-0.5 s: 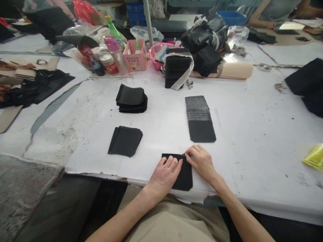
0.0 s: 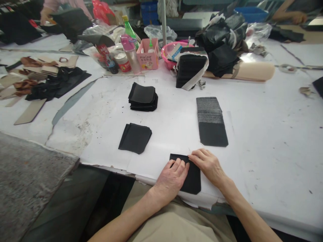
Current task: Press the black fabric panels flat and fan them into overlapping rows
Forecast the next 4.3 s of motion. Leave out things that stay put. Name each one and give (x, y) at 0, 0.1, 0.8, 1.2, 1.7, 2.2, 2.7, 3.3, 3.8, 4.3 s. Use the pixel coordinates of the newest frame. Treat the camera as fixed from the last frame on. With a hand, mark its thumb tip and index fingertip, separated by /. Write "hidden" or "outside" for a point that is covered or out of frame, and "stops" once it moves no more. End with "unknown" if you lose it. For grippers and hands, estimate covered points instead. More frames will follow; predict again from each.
left hand: (183, 173)/(189, 164) (183, 173)/(188, 164) (182, 173)/(188, 165) (177, 162)/(182, 156) (176, 163)/(184, 157) (178, 164)/(186, 157) (180, 163)/(191, 157) (183, 163)/(193, 158) (183, 163)/(194, 158) (178, 162)/(183, 158)
right hand: (192, 160)/(188, 158) (191, 159)/(189, 159) (190, 157)/(188, 152) (189, 158)/(185, 158) (192, 159)/(186, 159) (197, 159)/(191, 159) (202, 161)/(195, 159) (202, 160)/(197, 158) (207, 164)/(198, 158) (203, 164)/(195, 160)

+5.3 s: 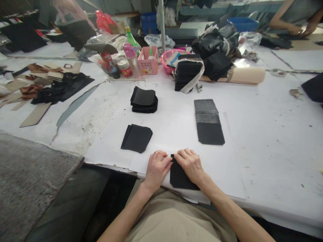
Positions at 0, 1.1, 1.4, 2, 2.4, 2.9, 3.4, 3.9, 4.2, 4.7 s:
left hand: (171, 162)/(172, 160) (171, 161)/(171, 162) (171, 162)/(171, 162) (171, 162)/(171, 162) (171, 162)/(173, 161) (171, 156)/(175, 153) (172, 156)/(173, 156) stops
right hand: (177, 157)/(177, 160) (177, 150)/(176, 153) (176, 157)/(174, 155) (176, 154)/(176, 157) (181, 153)/(178, 151) (183, 155)/(179, 155) (183, 157)/(177, 155) (182, 158)/(175, 154) (181, 158)/(175, 155) (183, 155)/(181, 153)

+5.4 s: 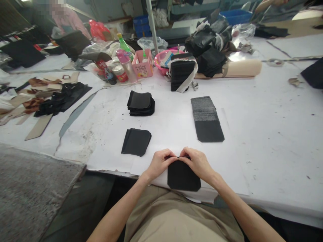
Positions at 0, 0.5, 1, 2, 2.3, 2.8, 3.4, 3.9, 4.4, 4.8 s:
black fabric panel with clipped corners: (183, 174) (182, 173) (160, 156) (138, 143) stops
black fabric panel with clipped corners: (209, 130) (209, 130) (209, 130) (209, 130) (208, 133) (209, 133) (188, 163) (186, 173) (185, 174) (183, 175)
left hand: (177, 158)/(176, 160) (173, 159)/(173, 160) (147, 147)/(147, 150) (132, 143)/(129, 137) (134, 143)/(128, 135) (201, 152)/(204, 141) (172, 147)/(174, 147) (171, 162)/(171, 164) (176, 157)/(178, 154) (176, 157)/(176, 159)
right hand: (181, 157)/(182, 159) (187, 157)/(188, 160) (198, 146)/(200, 146) (205, 141)/(202, 137) (211, 140)/(206, 138) (217, 139)/(215, 141) (191, 175)/(185, 175) (188, 160)/(187, 159) (187, 155)/(188, 157) (187, 157)/(185, 157)

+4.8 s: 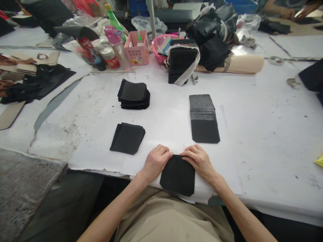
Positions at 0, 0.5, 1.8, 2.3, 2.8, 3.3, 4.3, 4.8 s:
left hand: (171, 156)/(172, 158) (170, 159)/(173, 157) (169, 162)/(176, 157) (169, 164)/(178, 156) (168, 164)/(174, 157) (169, 164)/(177, 156) (165, 165)/(171, 157) (160, 163)/(166, 159)
right hand: (183, 156)/(181, 156) (186, 160)/(179, 158) (185, 162)/(178, 157) (188, 162)/(181, 158) (192, 164)/(186, 159) (198, 164)/(190, 160) (200, 167)/(195, 161) (184, 157)/(186, 158)

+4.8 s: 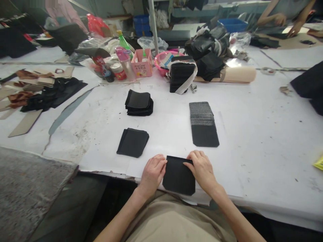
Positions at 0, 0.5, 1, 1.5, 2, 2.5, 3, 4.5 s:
black fabric panel with clipped corners: (179, 175) (182, 178) (137, 141) (133, 143) stops
black fabric panel with clipped corners: (205, 135) (205, 135) (205, 135) (204, 132) (218, 131) (190, 163) (186, 169) (185, 170)
left hand: (163, 164)/(168, 161) (176, 163)/(175, 165) (123, 140)/(124, 137) (144, 143)/(146, 139) (202, 146)/(204, 138) (171, 144)/(172, 146) (171, 158)/(170, 160) (178, 157)/(181, 154)
right hand: (185, 160)/(188, 160) (186, 159)/(189, 160) (197, 147)/(198, 138) (210, 140)/(209, 140) (232, 138)/(229, 140) (191, 174)/(188, 177) (189, 157)/(188, 155) (190, 156)/(184, 156)

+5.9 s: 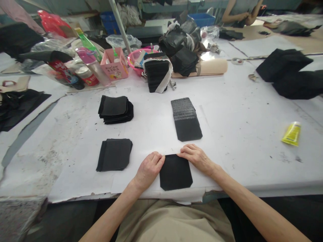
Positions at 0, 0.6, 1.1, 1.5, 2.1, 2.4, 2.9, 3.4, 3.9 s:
black fabric panel with clipped corners: (176, 172) (176, 172) (176, 172) (175, 172) (175, 172) (175, 173) (172, 175) (115, 154) (111, 155)
left hand: (162, 162)/(165, 159) (164, 162)/(173, 155) (166, 162)/(175, 154) (167, 162)/(175, 154) (155, 165)/(160, 159) (154, 165)/(159, 160) (167, 161)/(165, 162) (101, 156)/(104, 153) (134, 158)/(137, 154)
right hand: (183, 157)/(178, 156) (185, 156)/(178, 155) (187, 157)/(180, 154) (189, 155)/(180, 153) (191, 156)/(183, 154) (177, 153)/(175, 153) (172, 155)/(174, 157) (183, 143)/(185, 134) (189, 138)/(188, 138)

